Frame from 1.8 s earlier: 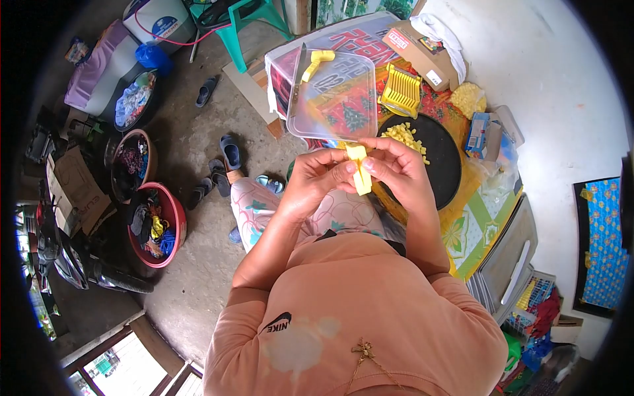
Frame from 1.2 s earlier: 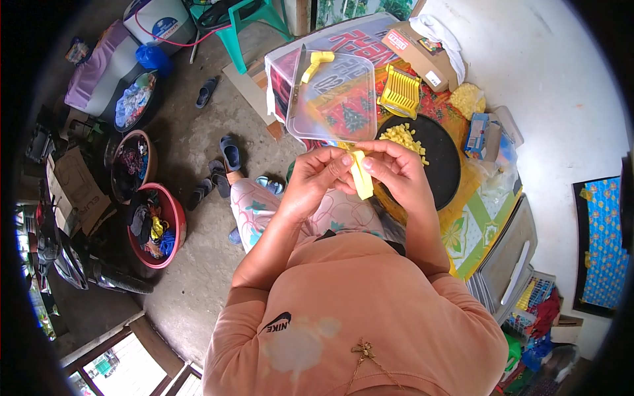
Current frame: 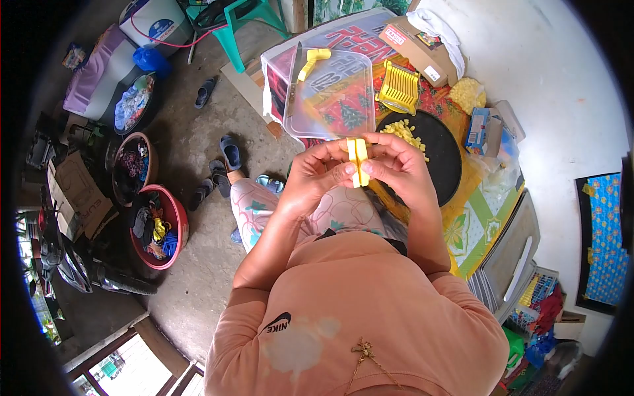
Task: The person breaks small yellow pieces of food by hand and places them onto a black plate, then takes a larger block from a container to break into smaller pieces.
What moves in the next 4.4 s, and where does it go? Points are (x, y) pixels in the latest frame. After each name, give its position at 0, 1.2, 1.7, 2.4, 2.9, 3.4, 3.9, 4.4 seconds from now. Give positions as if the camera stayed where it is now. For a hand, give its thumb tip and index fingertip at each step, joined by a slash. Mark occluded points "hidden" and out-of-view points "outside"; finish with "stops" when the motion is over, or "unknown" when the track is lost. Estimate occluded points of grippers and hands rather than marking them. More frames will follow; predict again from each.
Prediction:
left hand: (352, 166)/(355, 145) (342, 154)/(349, 139) (358, 169)/(354, 135) (359, 175)/(354, 134) stops
right hand: (368, 165)/(364, 137) (367, 168)/(359, 157) (373, 166)/(373, 132) (372, 171)/(374, 134) (374, 172)/(374, 135) (376, 173)/(374, 136) (375, 178)/(373, 136) (376, 179)/(374, 137)

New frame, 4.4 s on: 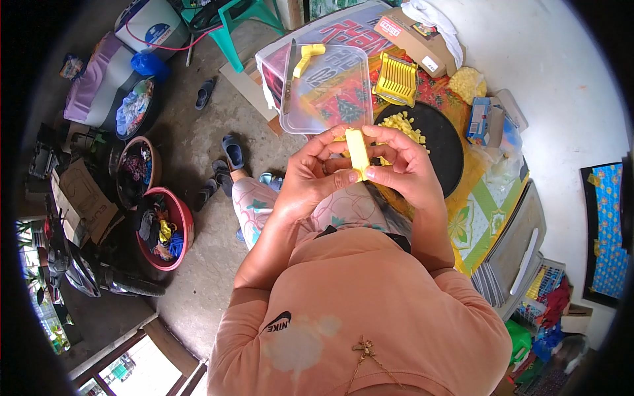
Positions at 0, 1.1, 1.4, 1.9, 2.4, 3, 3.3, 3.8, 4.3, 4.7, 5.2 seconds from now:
yellow cheese stick: (358, 153) (361, 161) (359, 160) (360, 165) (361, 171) (360, 173) (360, 175) (353, 169) (363, 162) (383, 167) (397, 154)
yellow cheese strip: hidden hidden hidden hidden hidden hidden hidden (368, 167) (422, 156) (437, 175) hidden
right hand: (369, 174)/(365, 131) (368, 176)/(365, 132) (369, 174)/(364, 132) (368, 162)/(363, 140) (368, 161)/(364, 145) (368, 162)/(364, 147) (368, 162)/(365, 149) (376, 153)/(370, 140) (427, 145)/(424, 137) (440, 166)/(444, 161) (414, 156)/(409, 141)

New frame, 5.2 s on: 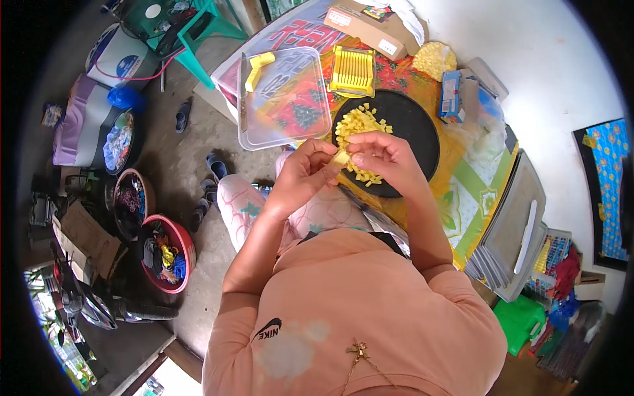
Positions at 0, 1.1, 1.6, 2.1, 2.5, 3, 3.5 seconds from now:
yellow cheese stick: (341, 158) (295, 163) (307, 157) (315, 156) stops
small yellow cheese bit: hidden (332, 138) (381, 138) hidden hidden hidden hidden
left hand: (336, 168)/(336, 151) (290, 170)/(292, 156) (301, 164)/(303, 146) (315, 162)/(311, 138) (319, 165)/(314, 136) stops
right hand: (359, 158)/(353, 142) (337, 144)/(334, 131) (372, 136)/(370, 128) (347, 148)/(343, 135) (338, 156)/(334, 141) stops

